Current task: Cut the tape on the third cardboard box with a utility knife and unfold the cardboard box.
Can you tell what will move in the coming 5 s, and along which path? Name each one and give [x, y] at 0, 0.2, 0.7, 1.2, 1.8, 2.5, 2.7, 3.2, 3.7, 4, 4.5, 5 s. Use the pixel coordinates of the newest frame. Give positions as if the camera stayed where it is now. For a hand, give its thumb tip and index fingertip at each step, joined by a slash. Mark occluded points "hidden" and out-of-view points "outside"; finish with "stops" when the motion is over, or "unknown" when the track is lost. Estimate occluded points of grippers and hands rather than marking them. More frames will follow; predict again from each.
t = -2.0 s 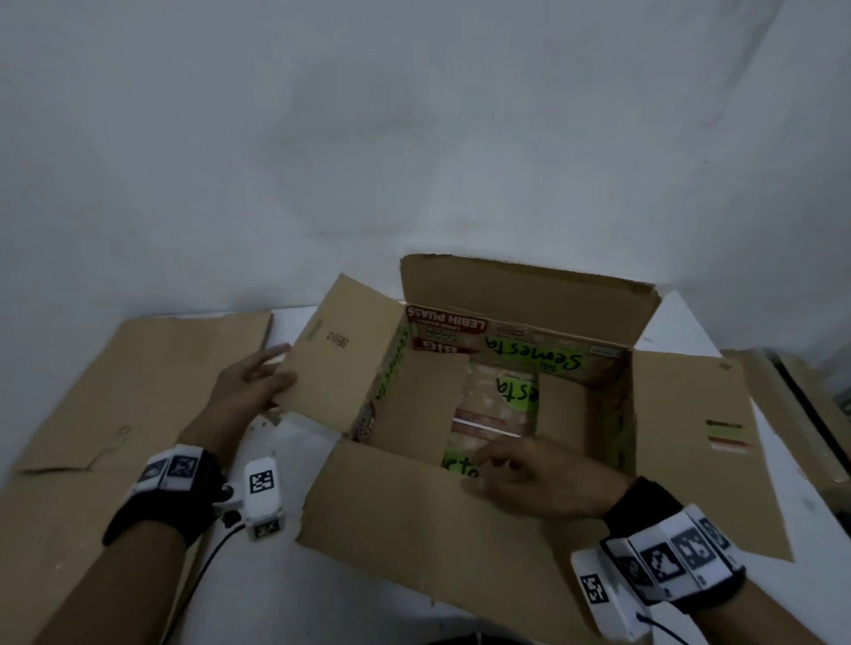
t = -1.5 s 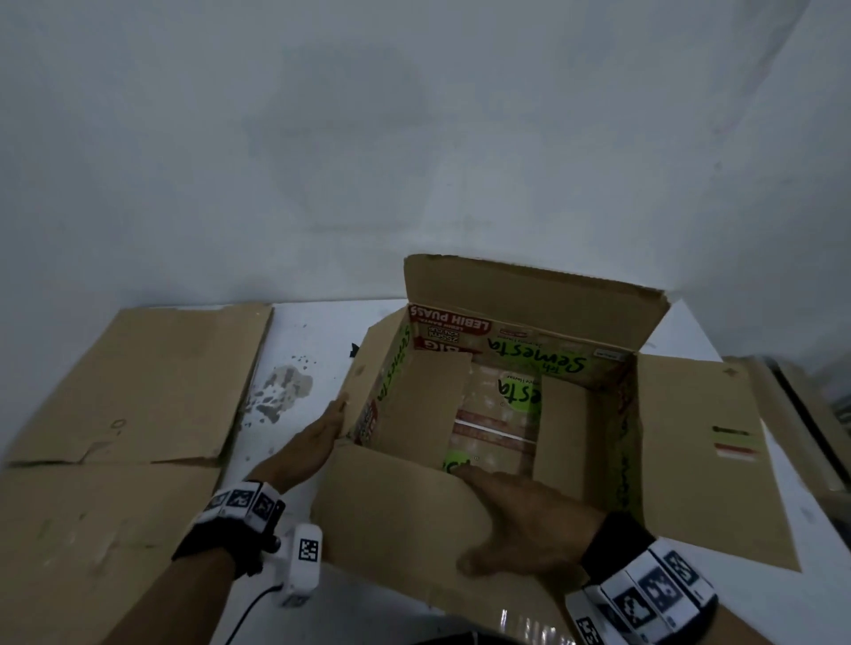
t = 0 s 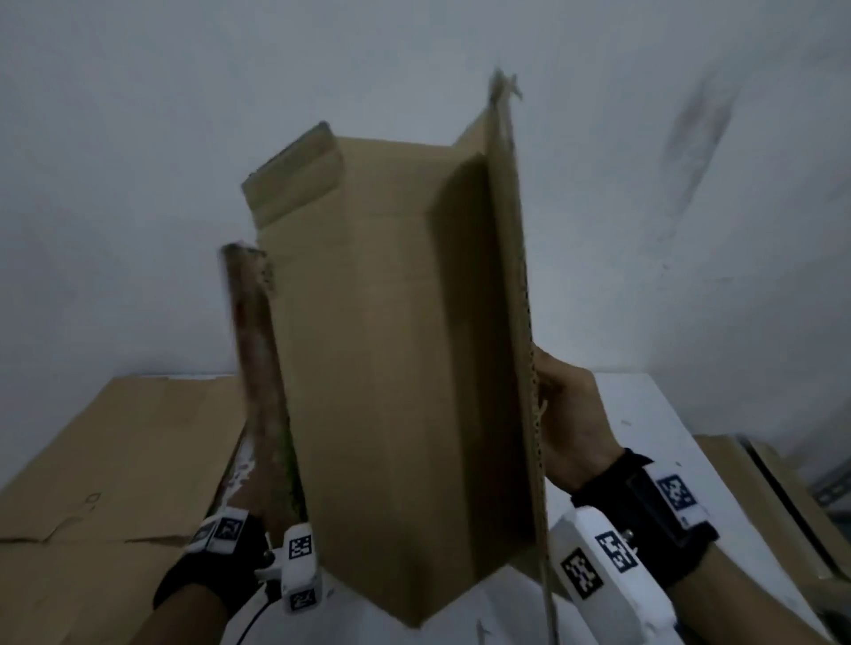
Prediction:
cardboard box with Teh Semesta print inside: [392, 366] [424, 383] [411, 468] [466, 521] [455, 514] [428, 450] [424, 449] [427, 483] [432, 527] [437, 523] [440, 517] [431, 503]
left hand: [271, 431]/[307, 446] [310, 366]/[331, 365] [358, 426]/[290, 373] [359, 442]/[363, 462] [342, 488]/[353, 502] [255, 502]/[263, 514] [293, 475]/[324, 474] [309, 501]/[310, 543] [286, 487]/[283, 503] [401, 477]/[381, 430] [429, 488]/[404, 418] [406, 447]/[396, 403]
right hand: [506, 342]/[490, 361] [507, 369]/[517, 402] [518, 492]/[505, 501] [614, 492]/[560, 519] [606, 485]/[556, 489] [604, 429]/[576, 434] [598, 428]/[572, 436] [592, 449]/[549, 452] [564, 530]/[554, 538] [561, 543]/[574, 550] [513, 464]/[523, 442] [444, 473]/[443, 461]

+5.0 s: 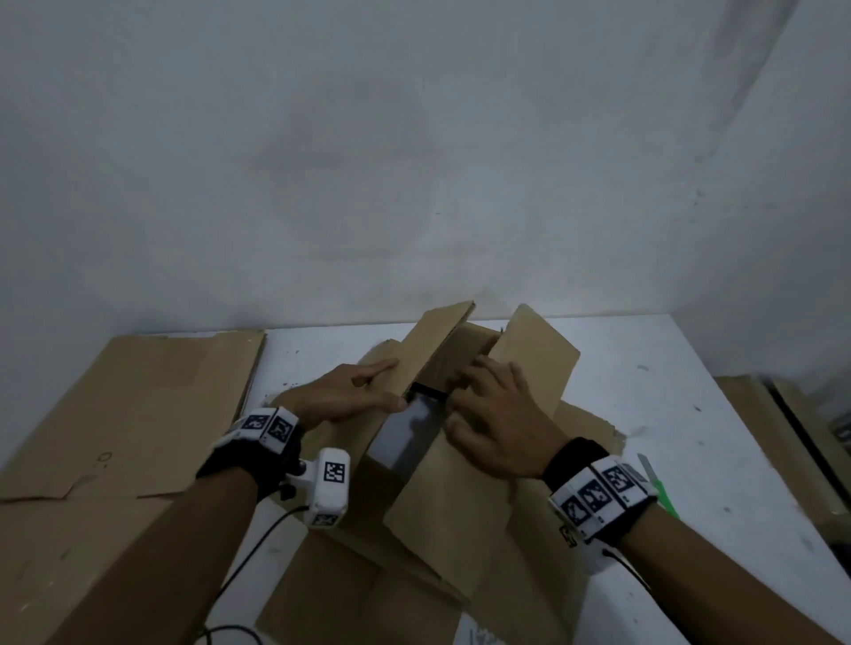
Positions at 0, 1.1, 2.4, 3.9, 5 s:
cardboard box with Teh Semesta print inside: [436, 459] [446, 471] [432, 461] [445, 462] [449, 476]
left hand: [407, 404]/[397, 357] [363, 391]/[352, 391] [408, 541]/[406, 472] [443, 504]/[405, 467] [400, 619]/[322, 513]
right hand: [448, 429]/[448, 416] [515, 485]/[554, 475] [529, 420]/[509, 354] [531, 391]/[538, 344] [532, 384]/[540, 348]

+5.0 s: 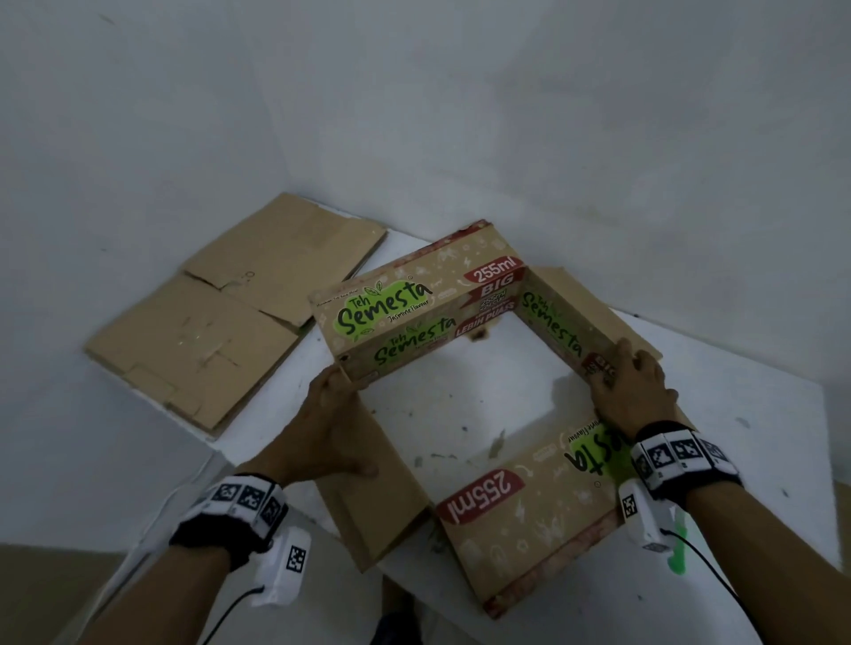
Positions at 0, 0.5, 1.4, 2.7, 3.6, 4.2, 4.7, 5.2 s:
cardboard box with Teh Semesta print inside: [472, 406] [478, 409] [477, 405] [518, 269] [546, 229] [557, 159] [513, 198] [475, 237]
left hand: [380, 473]/[364, 378] [370, 400]/[356, 327] [359, 351]/[374, 325] [594, 155]/[599, 182] [579, 82]/[587, 97] outside [430, 24]/[473, 48] [385, 81]/[421, 100]
right hand: [595, 372]/[623, 345] [599, 407]/[613, 343] [623, 403]/[652, 339] [678, 75]/[715, 31] [692, 260]/[692, 254] [712, 189]/[716, 143] [660, 225]/[701, 170] [564, 324]/[658, 327]

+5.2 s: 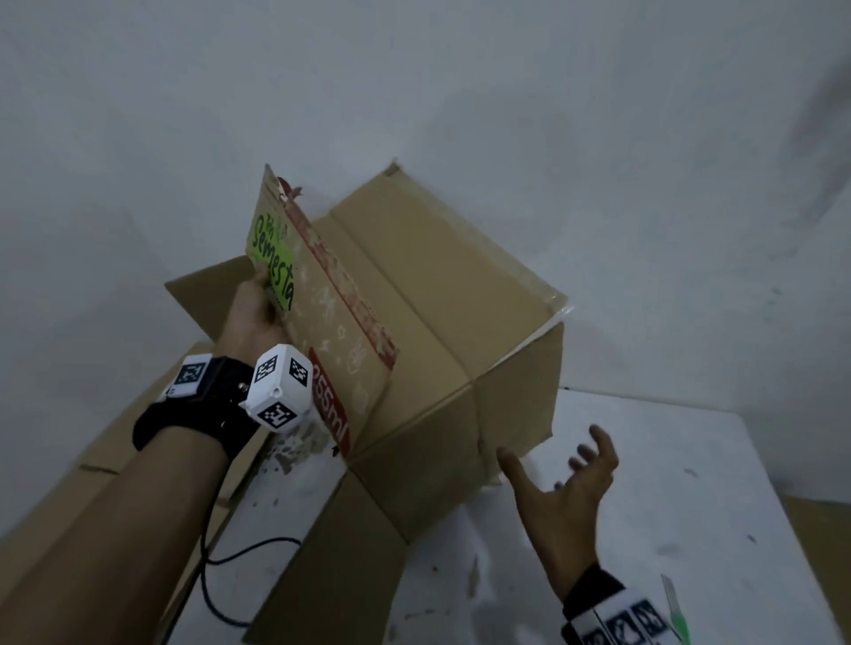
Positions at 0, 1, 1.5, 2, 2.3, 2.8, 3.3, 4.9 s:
cardboard box with Teh Semesta print inside: [392, 372] [409, 444] [441, 497] [445, 508] [442, 513] [443, 512] [439, 508] [176, 416]
left hand: [270, 258]/[311, 263] [229, 304]/[260, 331] [265, 384]/[263, 403] [400, 491]/[374, 455] [421, 532]/[396, 472] [421, 546]/[395, 465] [375, 509]/[306, 465] unknown
right hand: [496, 450]/[581, 424] [555, 488]/[578, 483] [577, 520]/[614, 507] [577, 526]/[624, 523] [573, 526]/[616, 532] [572, 534]/[626, 541] [557, 525]/[593, 504] [130, 503]/[78, 449]

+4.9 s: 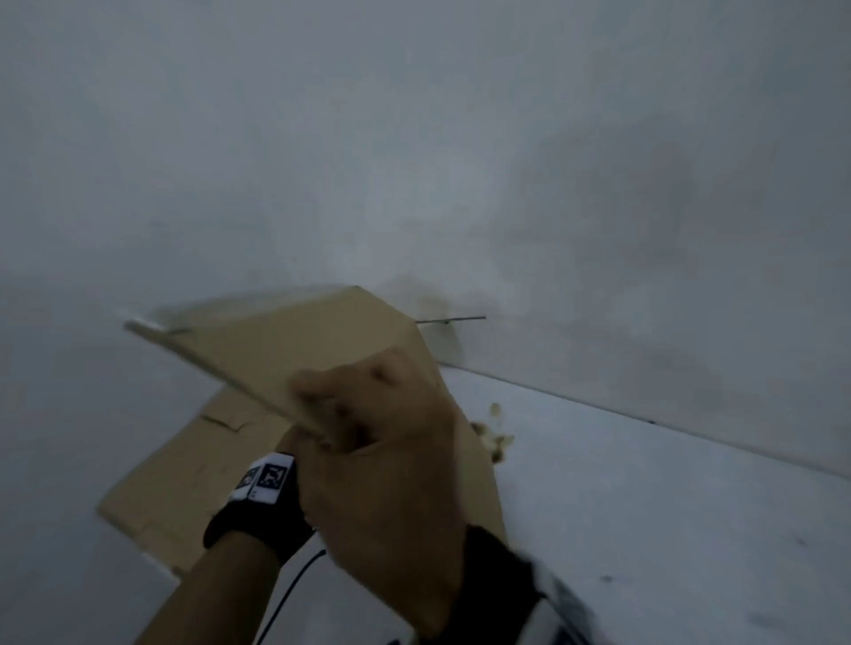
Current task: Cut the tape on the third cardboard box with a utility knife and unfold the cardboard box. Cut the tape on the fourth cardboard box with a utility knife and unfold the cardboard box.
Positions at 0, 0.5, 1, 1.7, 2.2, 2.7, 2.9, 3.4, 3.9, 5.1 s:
cardboard box with Teh Semesta print inside: [352, 366] [171, 482] [234, 473] [267, 487] [271, 473] [286, 456] [285, 451] [283, 450] [270, 439] [270, 439]
right hand: [295, 432]/[273, 382] outside [112, 502]/[110, 520] [316, 406]/[326, 406] [340, 400]/[354, 373] [353, 396]/[396, 375] [346, 395]/[391, 371] [350, 390]/[385, 374] [466, 408]/[473, 423] outside

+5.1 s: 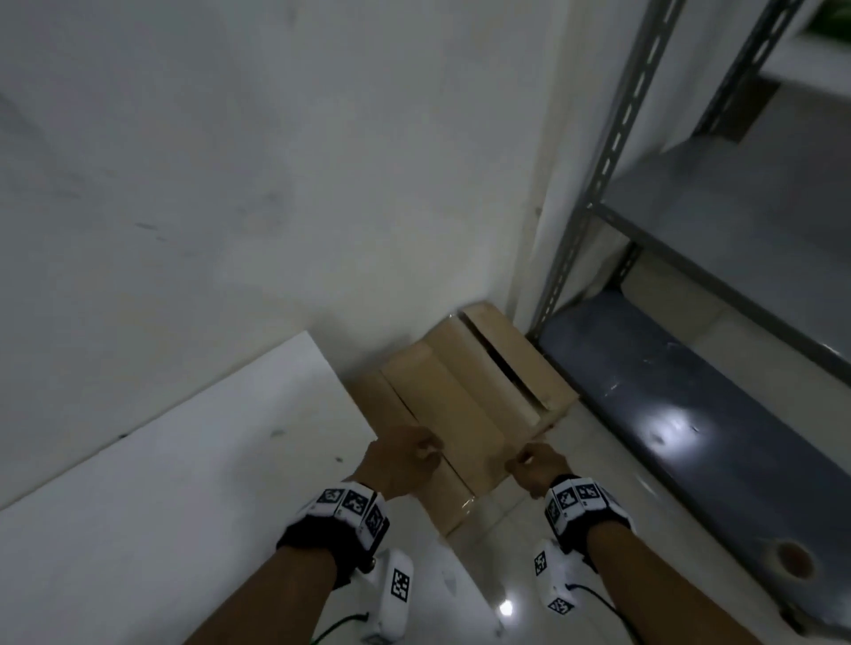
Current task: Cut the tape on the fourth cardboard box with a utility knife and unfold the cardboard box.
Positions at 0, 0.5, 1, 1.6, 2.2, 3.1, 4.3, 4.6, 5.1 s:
closed plain brown cardboard box: [425, 428] [425, 428] [424, 414] [461, 362] [187, 481] outside outside outside outside
left hand: [434, 450]/[437, 446] [451, 432]/[435, 445] [436, 438]/[436, 454] [445, 401]/[440, 405] [96, 533]/[81, 479] outside outside outside outside
right hand: [507, 464]/[519, 465] [482, 447]/[504, 429] [482, 430]/[499, 422] [536, 352]/[547, 343] [292, 473]/[355, 475] outside outside outside outside

